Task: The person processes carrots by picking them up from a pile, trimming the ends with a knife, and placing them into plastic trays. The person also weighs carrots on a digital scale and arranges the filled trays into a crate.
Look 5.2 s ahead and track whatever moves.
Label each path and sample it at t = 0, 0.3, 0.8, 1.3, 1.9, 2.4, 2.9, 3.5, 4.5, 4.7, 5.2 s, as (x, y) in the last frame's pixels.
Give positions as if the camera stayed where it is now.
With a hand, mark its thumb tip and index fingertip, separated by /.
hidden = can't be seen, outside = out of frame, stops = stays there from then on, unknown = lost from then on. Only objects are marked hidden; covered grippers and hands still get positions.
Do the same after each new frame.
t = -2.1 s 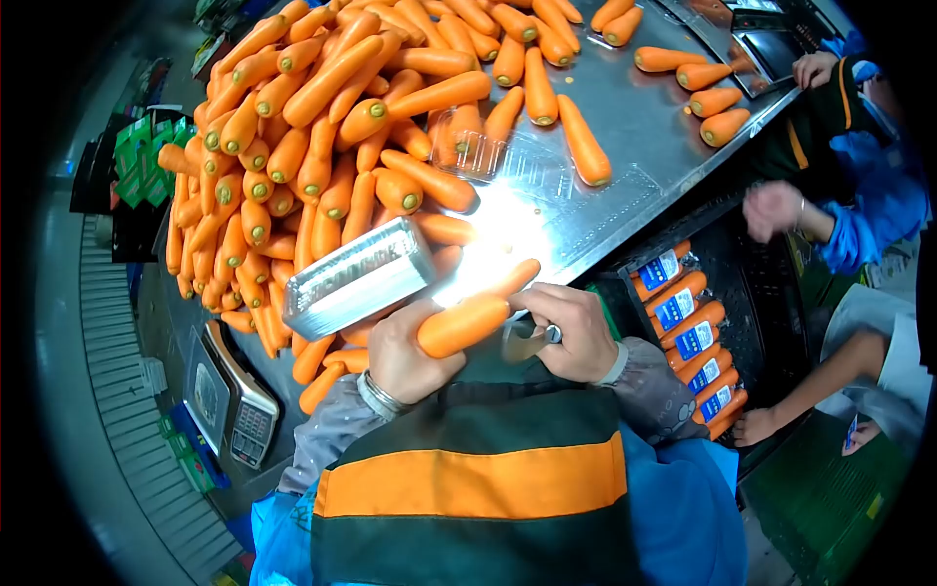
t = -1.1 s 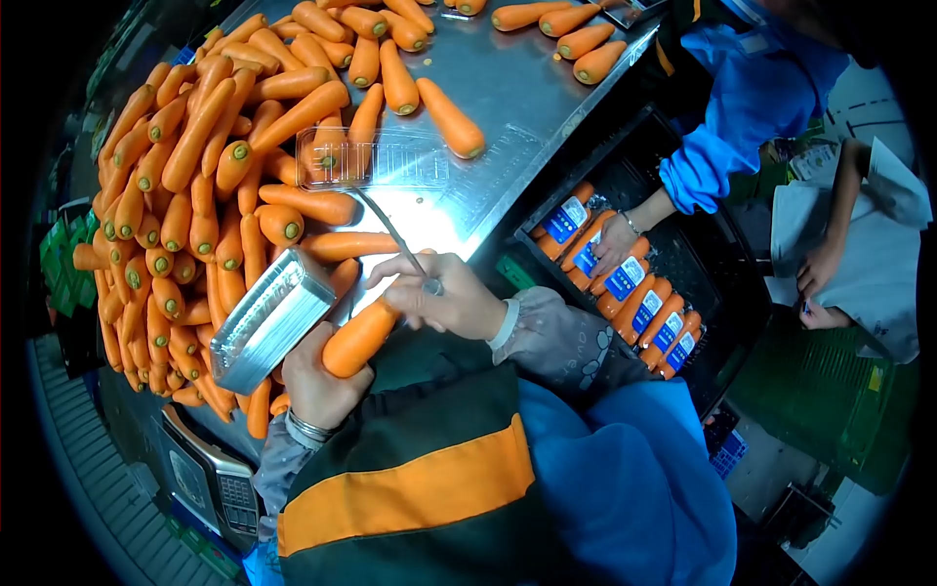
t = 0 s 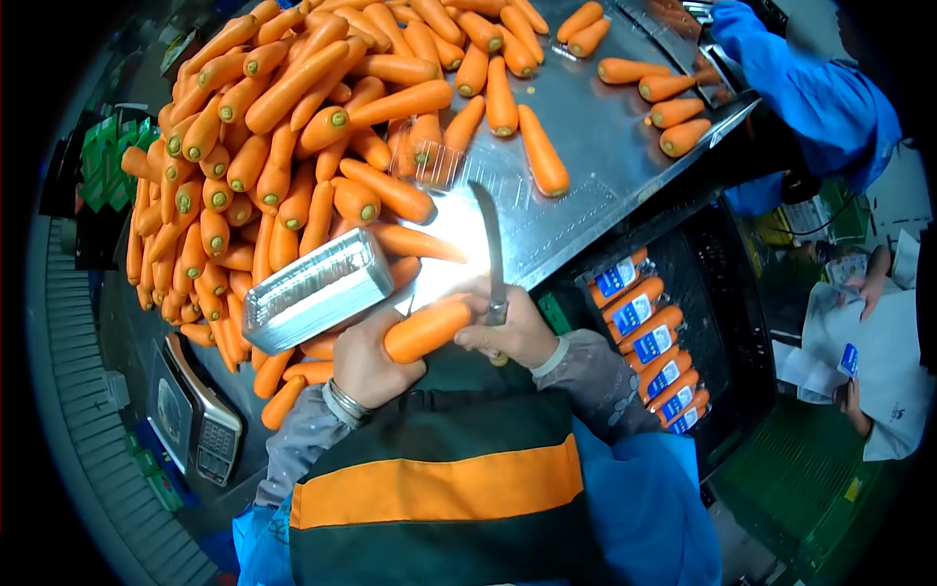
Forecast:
curved knife: (493, 261) (478, 257) (465, 252) (463, 248) (460, 248) (460, 251) (547, 260) (671, 169) (665, 119) (595, 129) (547, 106)
tapered orange carrot: (436, 324) (432, 319) (437, 310) (434, 311) (438, 310) (436, 310) (479, 279) (603, 193) (608, 120) (541, 152) (511, 171)
clear plastic tray: (471, 174) (471, 174) (471, 174) (471, 174) (471, 174) (471, 174) (471, 174) (471, 174) (532, 171) (538, 171) (515, 173)
left hand: (416, 358)/(409, 329) (413, 352)/(402, 326) (422, 347)/(404, 318) (424, 347)/(403, 319) (425, 346)/(403, 321) (426, 345)/(404, 317) (439, 317)/(422, 276) (493, 253)/(493, 203) (526, 205)/(527, 193) (520, 233)/(523, 219) (442, 131)/(421, 114)
right hand: (456, 341)/(440, 293) (450, 317)/(438, 293) (447, 299)/(440, 292) (445, 292)/(440, 285) (447, 290)/(440, 292) (447, 290)/(441, 289) (515, 257)/(513, 244) (646, 181)/(640, 177) (639, 116)/(645, 104) (572, 129)/(574, 121) (528, 132)/(525, 128)

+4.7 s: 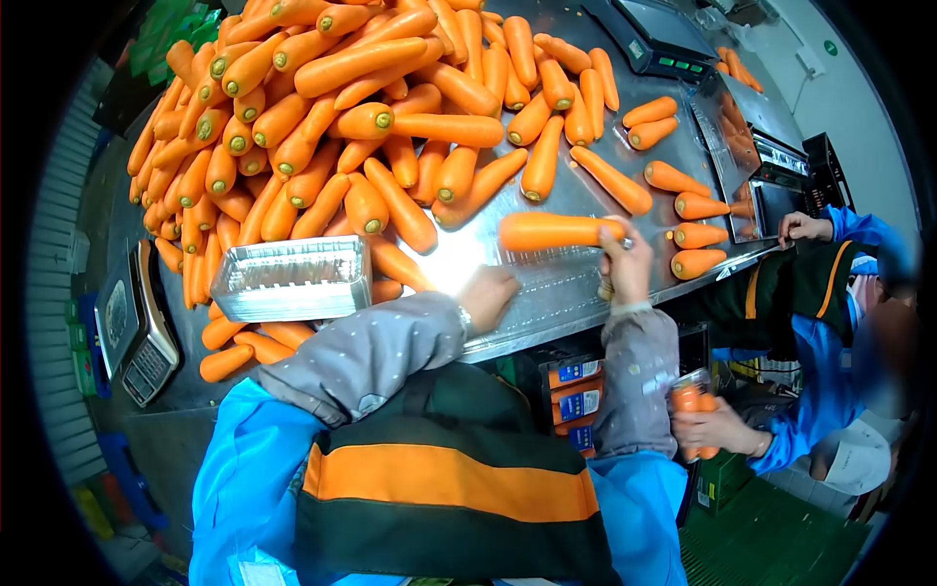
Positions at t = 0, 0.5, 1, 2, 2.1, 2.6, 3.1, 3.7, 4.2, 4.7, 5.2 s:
curved knife: (621, 237) (587, 198) (607, 249) (329, 361) (325, 359) (415, 337) (608, 214) (580, 205) (563, 201) (581, 235) (599, 270)
tapered orange carrot: (559, 231) (524, 238) (523, 239) (523, 239) (523, 239) (523, 239) (523, 239) (521, 261) (519, 255) (611, 236) (621, 237)
thick orange carrot: (451, 129) (451, 129) (483, 149) (339, 336) (339, 337) (383, 329) (556, 215) (521, 231) (520, 228) (636, 219) (639, 219)
clear plastic tray: (549, 249) (526, 242) (526, 242) (526, 242) (526, 242) (526, 242) (545, 239) (517, 249) (512, 241) (619, 228) (630, 229)
left hand: (508, 303)/(516, 291) (477, 179)/(465, 154) (464, 175)/(452, 155) (344, 353)/(331, 340) (343, 352)/(331, 342) (378, 340)/(371, 322) (517, 285)/(502, 210) (492, 281)/(471, 231) (489, 248)/(445, 224) (542, 302)/(541, 252) (499, 312)/(508, 258)
right hand: (599, 229)/(604, 221) (557, 215)/(556, 209) (565, 263)/(567, 246) (370, 347)/(356, 346) (366, 344)/(354, 343) (376, 360)/(386, 295) (563, 253)/(583, 214) (554, 250)/(554, 208) (563, 248)/(570, 213) (630, 239)/(645, 217) (582, 302)/(606, 281)

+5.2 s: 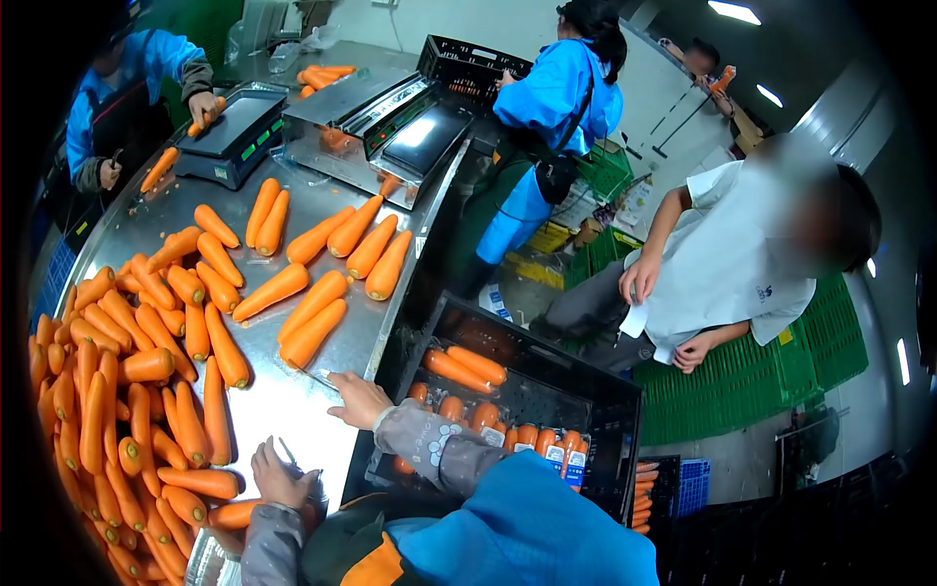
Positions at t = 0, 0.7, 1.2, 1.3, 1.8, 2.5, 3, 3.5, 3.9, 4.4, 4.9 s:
curved knife: (318, 379) (296, 395) (299, 481) (307, 482) (343, 513) (358, 502) (421, 523) (480, 478) (452, 472) (431, 454) (430, 455)
left hand: (309, 475)/(269, 443) (309, 477)/(270, 450) (308, 486)/(308, 468) (314, 492)/(308, 468) (321, 495)/(300, 459) (317, 495)/(300, 460) (318, 499)/(301, 461) (320, 499)/(300, 462) (320, 499)/(300, 462) (319, 497)/(299, 461) (323, 476)/(298, 437)
right hand: (333, 412)/(332, 378) (319, 436)/(314, 411) (324, 499)/(319, 492) (333, 503)/(328, 496) (355, 532)/(349, 524) (365, 536)/(362, 527) (417, 528)/(416, 523) (469, 484)/(473, 480) (454, 483)/(461, 474) (446, 482)/(454, 473) (446, 483)/(455, 472)

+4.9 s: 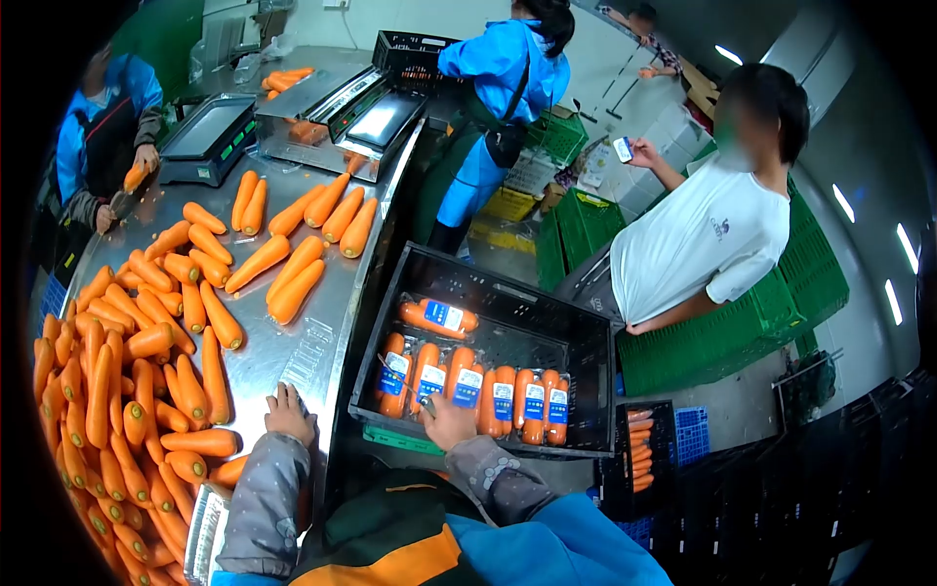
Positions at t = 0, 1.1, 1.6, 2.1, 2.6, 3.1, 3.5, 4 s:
curved knife: (407, 385) (409, 388) (426, 402) (406, 383) (276, 402) (289, 314) (316, 343) (339, 393)
long orange carrot: (231, 470) (231, 470) (237, 462) (238, 508) (247, 487) (289, 375) stops
clear plastic tray: (306, 359) (300, 377) stops
left hand: (312, 421)/(287, 386) (271, 483)/(250, 450) (268, 448)/(256, 438) (263, 493)/(249, 482) (152, 526)/(157, 511) (280, 580)/(256, 554) (287, 516)/(269, 488) (277, 413)/(272, 380)
right hand: (424, 410)/(432, 401) (423, 410)/(431, 402) (420, 408)/(429, 399) (384, 411)/(378, 406) (285, 457)/(272, 444) (310, 346)/(299, 341) (325, 375)/(321, 368) (362, 409)/(368, 398)

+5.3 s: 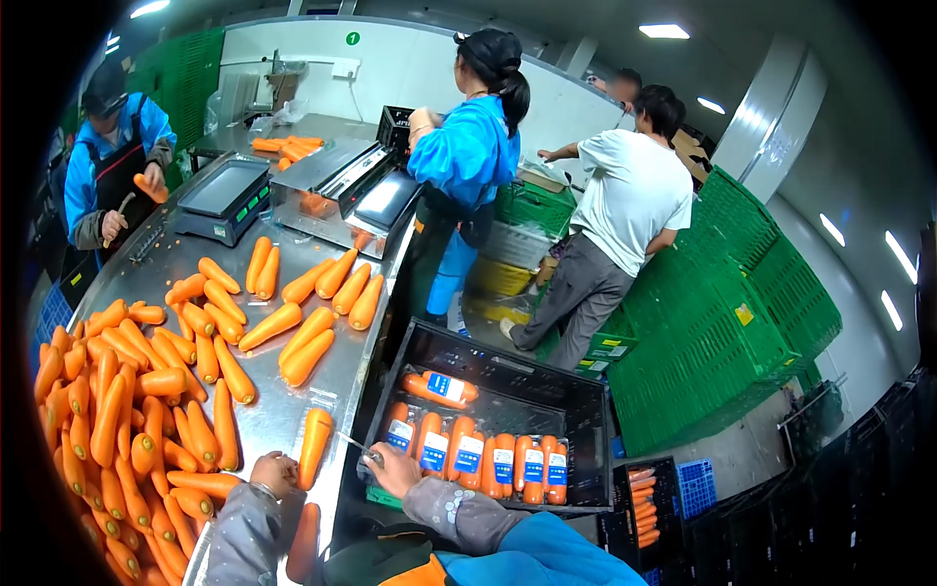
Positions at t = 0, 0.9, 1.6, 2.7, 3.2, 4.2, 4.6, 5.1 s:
curved knife: (356, 444) (294, 415) (312, 428) (283, 524) (270, 541) (306, 381) (309, 386) (313, 393)
long orange carrot: (313, 445) (308, 453) (322, 421) stops
smooth orange carrot: (202, 434) (202, 434) (194, 420) (289, 549) (288, 552) (303, 421) (307, 434) (301, 448)
clear plastic tray: (312, 447) (312, 447) (312, 447) (312, 447) (312, 447) (309, 428) (313, 434) (312, 435)
left hand: (291, 482)/(295, 474) (264, 477)/(250, 461) (223, 427)/(199, 387) (294, 574)/(278, 565) (291, 571)/(274, 557) (301, 457)/(281, 430) (318, 473)/(288, 433) (308, 495)/(291, 451)
right hand: (367, 458)/(373, 454) (316, 433)/(308, 416) (311, 432)/(306, 426) (288, 513)/(274, 516) (281, 518)/(266, 521) (311, 393)/(311, 385) (330, 420)/(320, 397) (327, 423)/(319, 385)

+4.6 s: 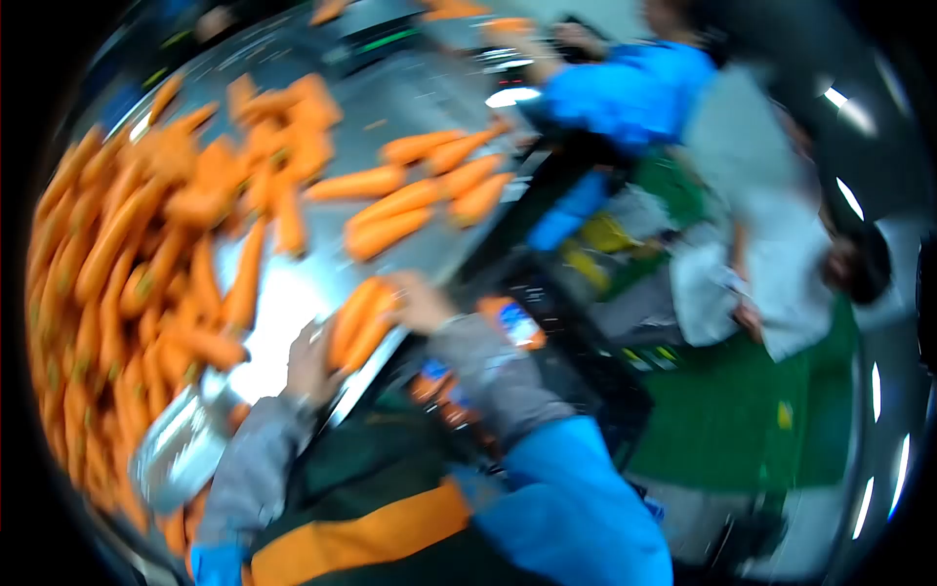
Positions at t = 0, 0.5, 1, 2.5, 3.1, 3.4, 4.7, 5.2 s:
curved knife: (382, 269) (383, 280) (376, 251) (365, 346) (370, 349) (362, 394) (314, 299) (292, 382)
long orange carrot: (372, 328) (372, 326) (394, 296) (404, 286) stops
smooth orange carrot: (351, 319) (340, 336) (367, 294) stops
clear plastic tray: (362, 327) (360, 332) (382, 296) stops
clear plastic tray: hidden hidden hidden hidden (188, 464) (229, 482) (202, 422) (202, 422)
left hand: (346, 374)/(332, 317) (324, 396)/(326, 341) (344, 344)/(345, 289) (192, 485)/(182, 472) (195, 489)/(185, 473) (263, 475)/(252, 463) (197, 369)/(167, 344) (162, 366)/(152, 354)
right hand: (388, 316)/(387, 283) (384, 323)/(395, 271) (394, 292)/(402, 259) (369, 381)/(371, 375) (369, 379)/(372, 373) (375, 395)/(355, 393) (314, 343)/(315, 330) (302, 421)/(298, 413)

